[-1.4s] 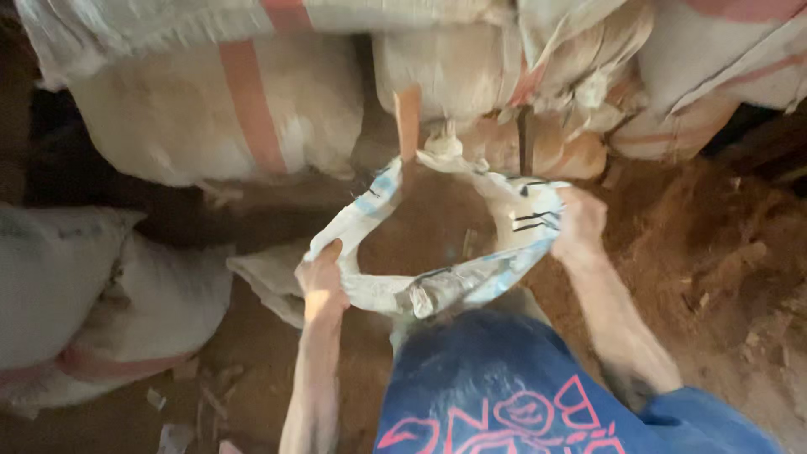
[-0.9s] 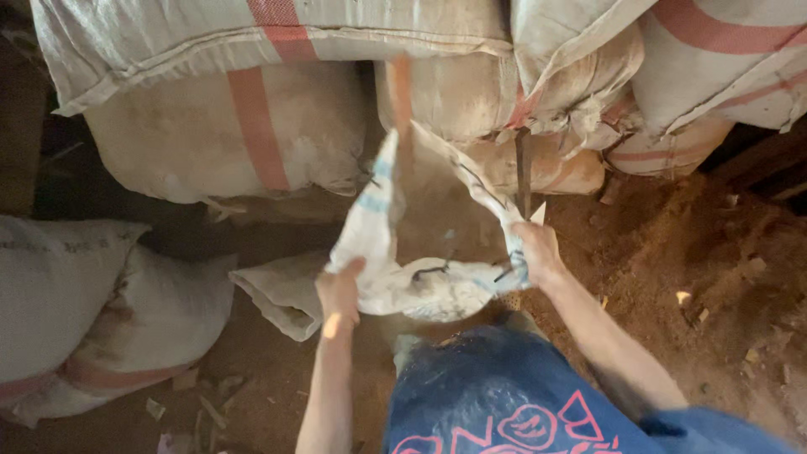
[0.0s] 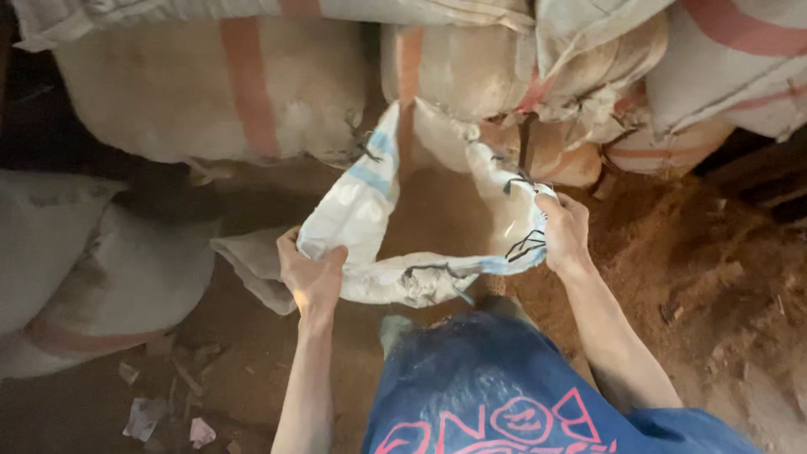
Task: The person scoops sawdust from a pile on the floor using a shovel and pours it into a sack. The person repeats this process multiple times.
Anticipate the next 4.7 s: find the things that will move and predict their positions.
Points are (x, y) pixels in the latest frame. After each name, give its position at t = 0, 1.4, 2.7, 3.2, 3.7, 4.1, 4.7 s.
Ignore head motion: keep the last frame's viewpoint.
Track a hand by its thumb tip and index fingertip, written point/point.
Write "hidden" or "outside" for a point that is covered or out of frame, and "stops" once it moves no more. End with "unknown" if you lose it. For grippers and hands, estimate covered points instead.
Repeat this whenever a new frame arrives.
white woven sack with blue stripe: (422, 240) (380, 232) stops
wooden shovel with flat square blade: (525, 141) (592, 240) (771, 204) (764, 211) (798, 213) outside (776, 271)
left hand: (339, 246)/(299, 226) (613, 280)/(603, 264) outside outside outside outside (733, 270)/(720, 267)
right hand: (539, 197)/(534, 206) (559, 239)/(557, 241) (699, 223)/(698, 220) (696, 233)/(686, 230) (721, 240)/(710, 242) (735, 263)/(734, 263) (763, 288)/(750, 288)

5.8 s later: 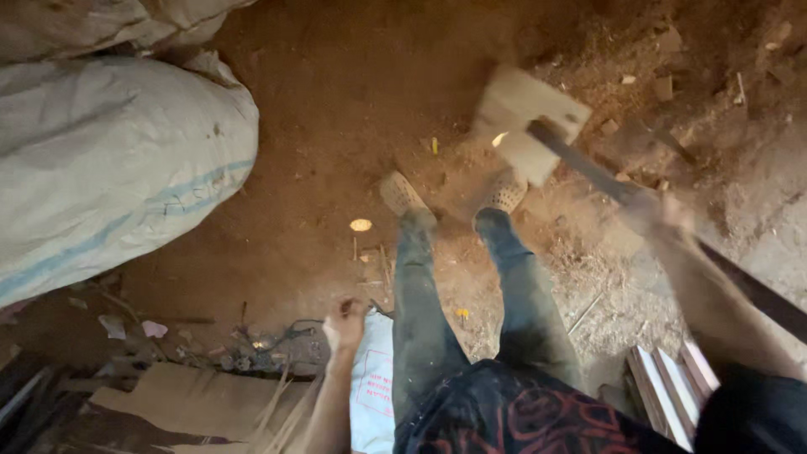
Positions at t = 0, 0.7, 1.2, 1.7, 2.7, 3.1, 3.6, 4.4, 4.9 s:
wooden shovel with flat square blade: (605, 180) (574, 176) (480, 57) outside outside outside outside outside outside
left hand: (357, 300)/(350, 298) (421, 264)/(413, 259) (575, 239)/(590, 207) (755, 102)/(746, 108) outside (737, 62)/(732, 65) outside outside outside
right hand: (593, 164)/(591, 142) (579, 187)/(578, 182) (481, 89)/(480, 61) (528, 24)/(525, 33) (580, 13)/(570, 12) (522, 2)/(519, 0) (648, 34)/(646, 24) (752, 20)/(732, 14) outside

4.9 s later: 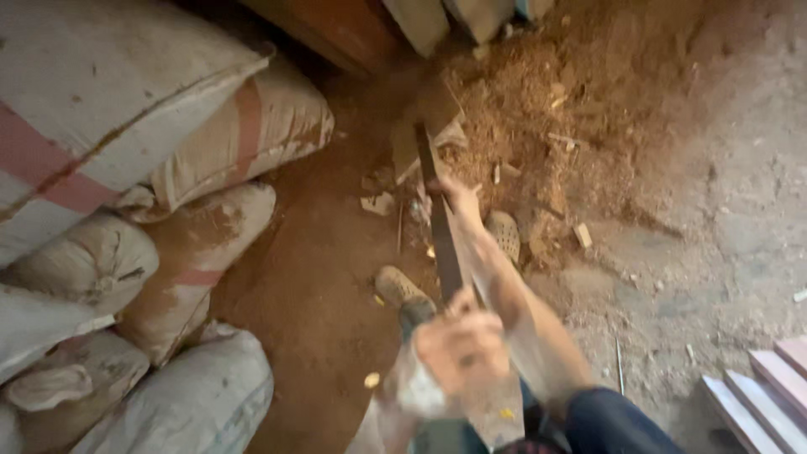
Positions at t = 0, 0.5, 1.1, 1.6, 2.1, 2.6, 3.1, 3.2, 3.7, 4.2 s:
wooden shovel with flat square blade: (435, 195) (542, 216) (534, 140) (568, 167) (502, 218) (470, 205) (515, 289) (519, 302) (444, 342) (605, 231)
left hand: (485, 369)/(497, 361) outside/(500, 451) (490, 264)/(477, 260) (508, 344)/(488, 336) (439, 404)/(431, 404) (420, 332)/(408, 330) (412, 393)/(405, 380) (437, 367)/(434, 355) outside/(299, 437) (485, 345)/(479, 318)
right hand: (434, 182)/(430, 185) (545, 227)/(531, 216) (528, 136)/(537, 131) (554, 169)/(554, 165) (490, 230)/(502, 222) (468, 196)/(477, 187) (514, 281)/(524, 278) (520, 275)/(528, 274) (429, 333)/(445, 326) (582, 263)/(610, 240)

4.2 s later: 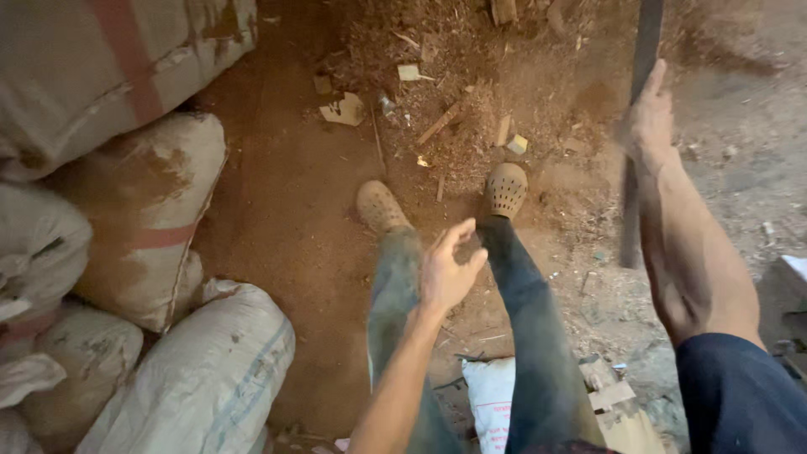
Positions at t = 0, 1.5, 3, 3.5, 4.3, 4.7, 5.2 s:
wooden shovel with flat square blade: (646, 69) outside stops
bunch of litter scraps and plastic cup: (342, 110) (342, 110) outside outside (341, 75) (381, 72) (312, 186)
left hand: (482, 254)/(470, 221) (387, 185)/(383, 176) (423, 140)/(416, 141) (439, 78)/(395, 90) (289, 210)/(281, 208) (357, 322)/(349, 321) (381, 369)/(387, 368)
right hand: (613, 121)/(655, 77) (376, 123)/(398, 80) outside outside (354, 81)/(347, 64) (366, 82)/(371, 49) (313, 199)/(324, 174)

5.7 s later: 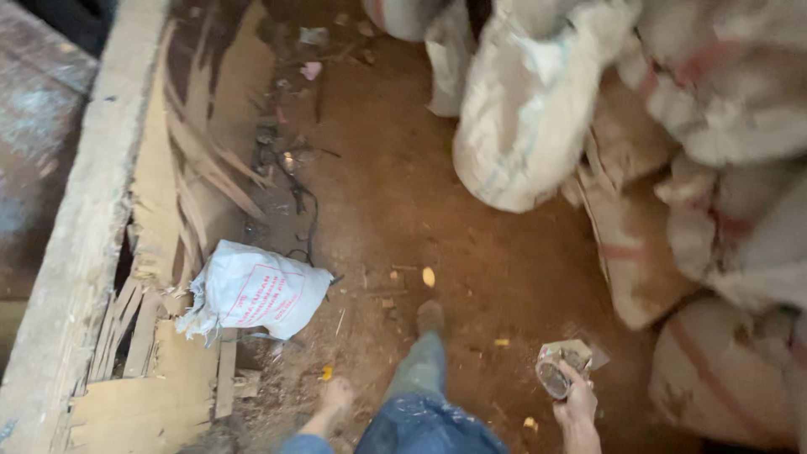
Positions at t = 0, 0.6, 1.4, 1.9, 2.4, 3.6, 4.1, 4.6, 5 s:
bunch of litter scraps and plastic cup: (564, 366) (398, 156) outside hidden hidden hidden hidden hidden hidden
left hand: (353, 387)/(353, 390) (322, 277)/(323, 279) (251, 123)/(254, 129) (255, 103)/(262, 110) (367, 144)/(366, 144) (460, 347)/(456, 345) outside outside outside
right hand: (561, 359)/(566, 350) (395, 154)/(393, 151) outside (250, 75)/(254, 72) (256, 112)/(257, 110) (371, 428)/(370, 426) outside outside outside

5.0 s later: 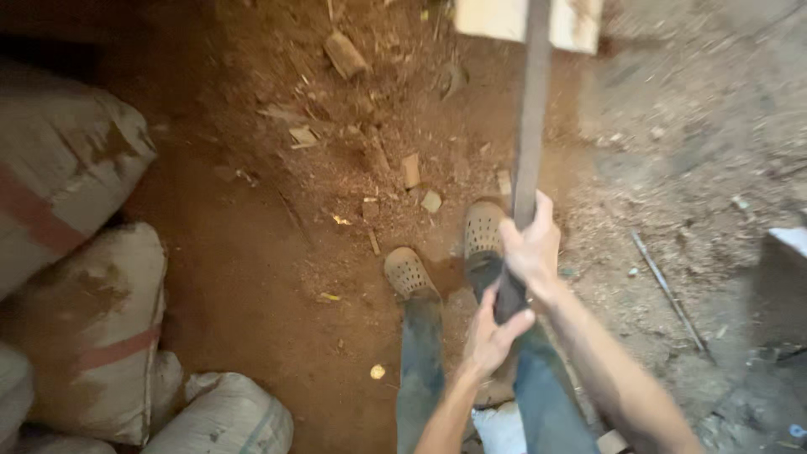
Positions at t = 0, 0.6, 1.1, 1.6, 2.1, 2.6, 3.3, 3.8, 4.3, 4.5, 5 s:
wooden shovel with flat square blade: (531, 126) (401, 180) (305, 247) (332, 287) (397, 269) (449, 342) (530, 342) (504, 283) (500, 284) (492, 278) (442, 229)
left hand: (527, 313)/(499, 272) (344, 368)/(352, 319) (373, 418)/(374, 354) outside/(425, 417) (434, 448)/(421, 397) (453, 408)/(442, 378) (458, 372)/(451, 353) (441, 336)/(434, 319) (436, 326)/(430, 310) (433, 327)/(428, 311) (426, 318)/(422, 302)
right hand: (509, 214)/(531, 186) (428, 164)/(480, 130) (410, 195)/(449, 142) (420, 259)/(451, 218) (409, 234)/(431, 193) (471, 321)/(473, 291) (523, 328)/(533, 326) (502, 278)/(512, 282) (500, 278)/(511, 283) (489, 273)/(499, 277) (433, 222)/(442, 228)

